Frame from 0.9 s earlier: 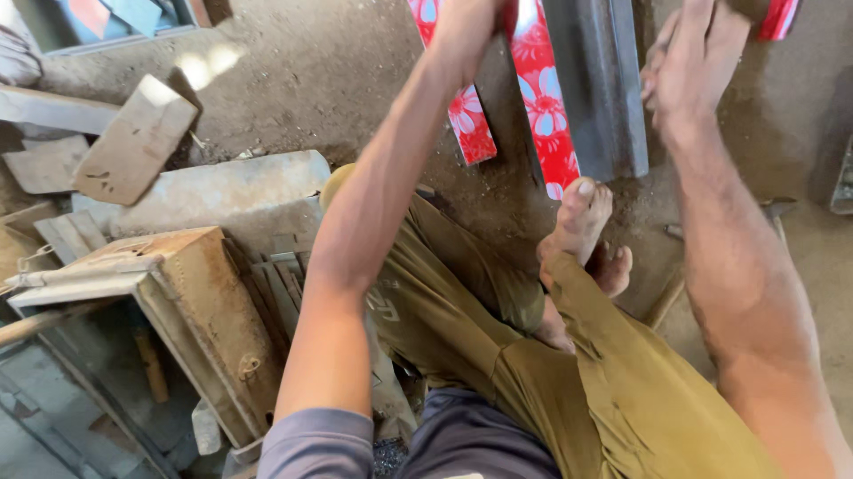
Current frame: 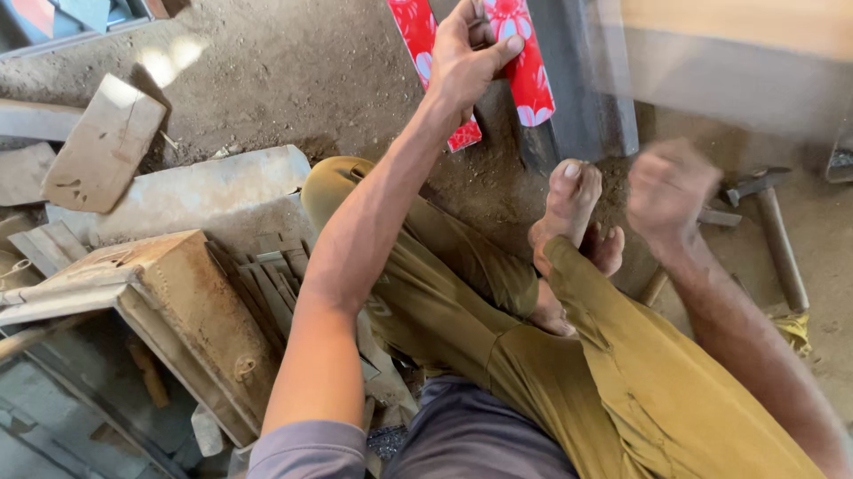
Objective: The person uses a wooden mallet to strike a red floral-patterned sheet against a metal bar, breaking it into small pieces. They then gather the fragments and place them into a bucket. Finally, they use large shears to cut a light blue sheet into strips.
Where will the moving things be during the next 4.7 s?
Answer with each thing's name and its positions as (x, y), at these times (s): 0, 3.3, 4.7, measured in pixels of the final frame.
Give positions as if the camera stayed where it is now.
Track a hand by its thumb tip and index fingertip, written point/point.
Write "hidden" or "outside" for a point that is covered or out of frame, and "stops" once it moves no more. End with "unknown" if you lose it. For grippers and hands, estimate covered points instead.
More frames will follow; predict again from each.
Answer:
wooden mallet: (740, 73) (794, 67) outside
red floral metal strip with light blue back: (517, 47) outside outside
left hand: (516, 39)/(506, 17) outside (558, 26)/(543, 1)
right hand: (686, 167)/(669, 163) (696, 197)/(689, 201) outside

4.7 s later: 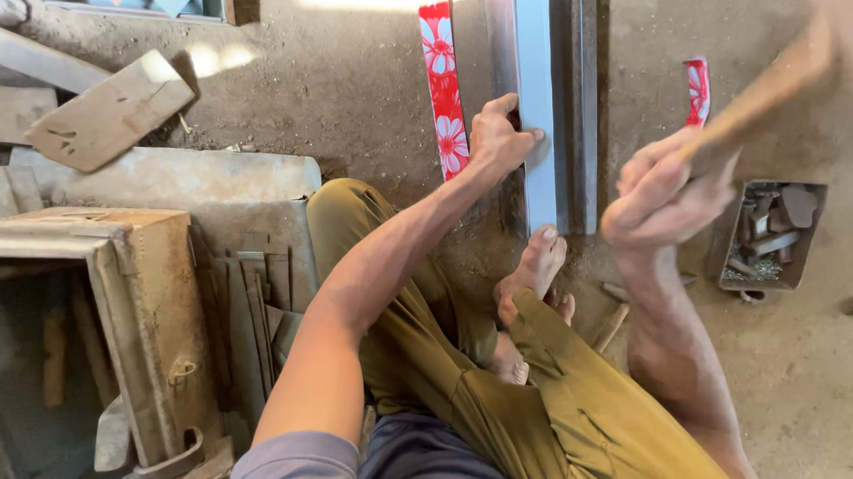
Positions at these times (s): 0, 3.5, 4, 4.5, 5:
wooden mallet: (813, 53) (677, 224) (578, 181) (628, 228) (648, 230)
red floral metal strip with light blue back: (536, 106) (532, 140) (523, 128) (567, 112) (585, 200)
left hand: (538, 131)/(530, 111) (532, 81)/(513, 72) (507, 69)/(496, 91) (545, 148)/(539, 134) (617, 192)/(618, 171)
right hand: (651, 119)/(637, 127) (640, 303)/(626, 314) (602, 290)/(606, 278) (580, 249)/(616, 220) (528, 162)/(521, 160)

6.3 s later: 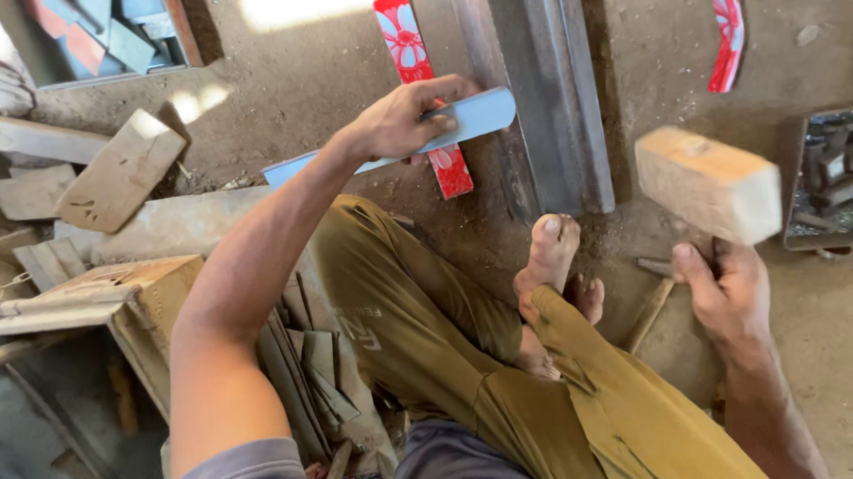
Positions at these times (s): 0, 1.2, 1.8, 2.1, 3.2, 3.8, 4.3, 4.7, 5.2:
wooden mallet: (706, 184) (623, 112) (847, 224) (807, 86) (674, 95) (674, 95) (632, 112) (549, 108) (519, 60)
red floral metal strip with light blue back: (393, 138) (398, 138) (404, 139) (403, 138) (465, 172) (457, 116) (449, 115) stops
left hand: (446, 126)/(469, 102) (467, 114)/(512, 71) (467, 115)/(506, 71) (471, 116)/(513, 72) (494, 155)/(512, 145) (481, 107)/(504, 75) (485, 103)/(511, 72) (478, 101)/(498, 77) (485, 99)/(504, 71)
right hand: (670, 247)/(670, 250) (643, 198)/(663, 199) (687, 236)/(674, 212) (678, 174)/(641, 189) (594, 117)/(588, 119) (641, 125)/(701, 90) (627, 220)/(630, 213) (595, 213)/(608, 211) (591, 169)/(614, 169)

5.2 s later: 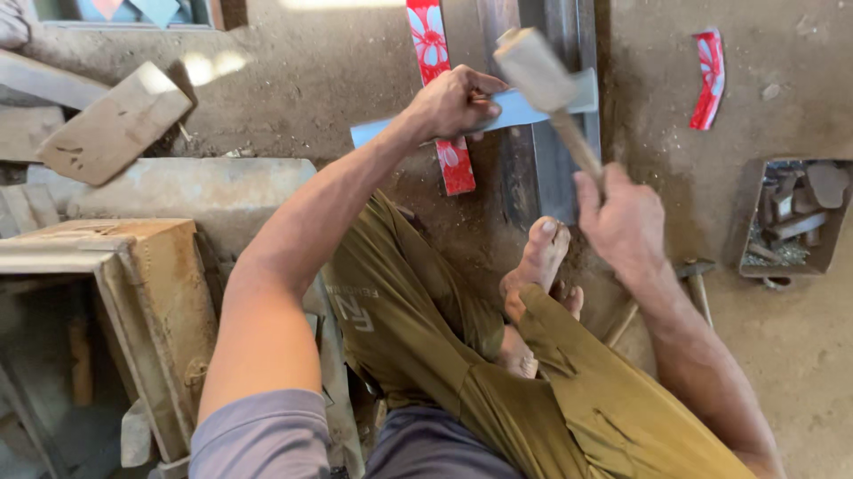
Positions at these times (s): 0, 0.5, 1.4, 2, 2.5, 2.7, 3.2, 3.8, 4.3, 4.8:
wooden mallet: (537, 73) (686, 17) (634, 106) stops
red floral metal strip with light blue back: (477, 113) (483, 111) (467, 98) (716, 168) (718, 145) (707, 140) stops
red floral metal strip: (436, 75) (436, 75) (436, 75) (436, 97) (433, 97) (442, 89) (614, 89) (619, 27) (501, 50) (510, 67)
left hand: (494, 108)/(513, 86) (503, 106)/(521, 83) (451, 102)/(467, 90) (444, 55)/(400, 17) (433, 54)/(399, 22) (436, 46)/(410, 11) (611, 121)/(636, 58) (579, 122)/(560, 59) (506, 80)/(471, 29) (521, 146)/(490, 74)
right hand: (584, 183)/(603, 187) (653, 166)/(636, 202) (616, 183)/(647, 170) (686, 91)/(703, 96) (686, 86)/(766, 36) (671, 93)/(732, 46) (536, 160)/(544, 138) (547, 180)/(543, 148) (547, 161)/(554, 144) (535, 166)/(539, 162)

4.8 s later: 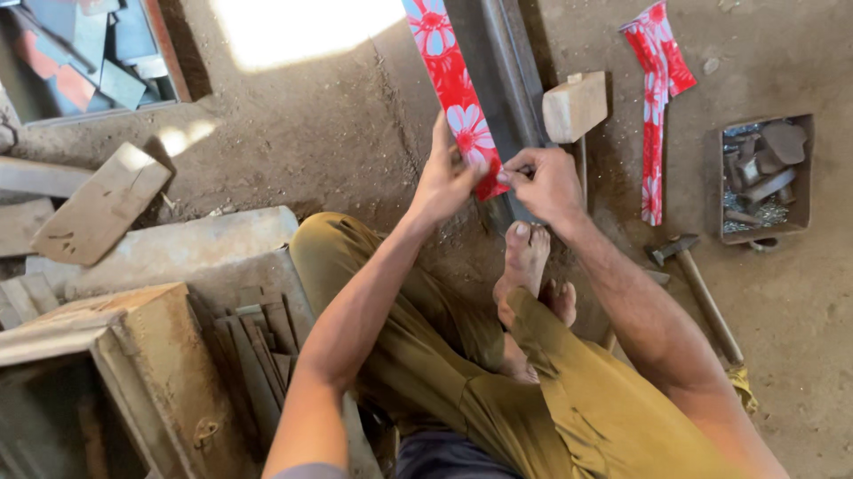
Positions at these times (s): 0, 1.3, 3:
wooden mallet: (574, 108) (614, 105) (595, 20)
red floral metal strip: (456, 90) (467, 115) hidden
left hand: (485, 160)/(442, 99) (484, 173)/(460, 122) unknown
right hand: (503, 176)/(506, 171) (609, 210)/(612, 216) (592, 109)/(573, 130)

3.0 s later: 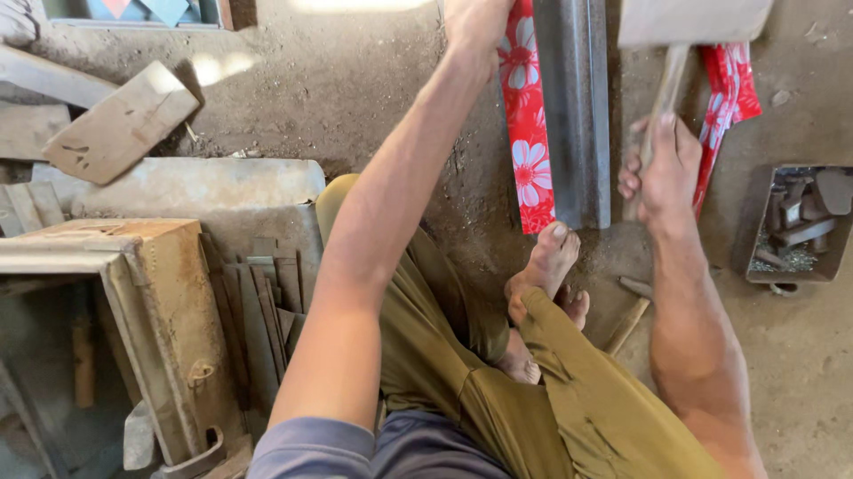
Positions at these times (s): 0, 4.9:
wooden mallet: (690, 27) (637, 92)
right hand: (650, 120)/(623, 138) (664, 142)/(640, 165)

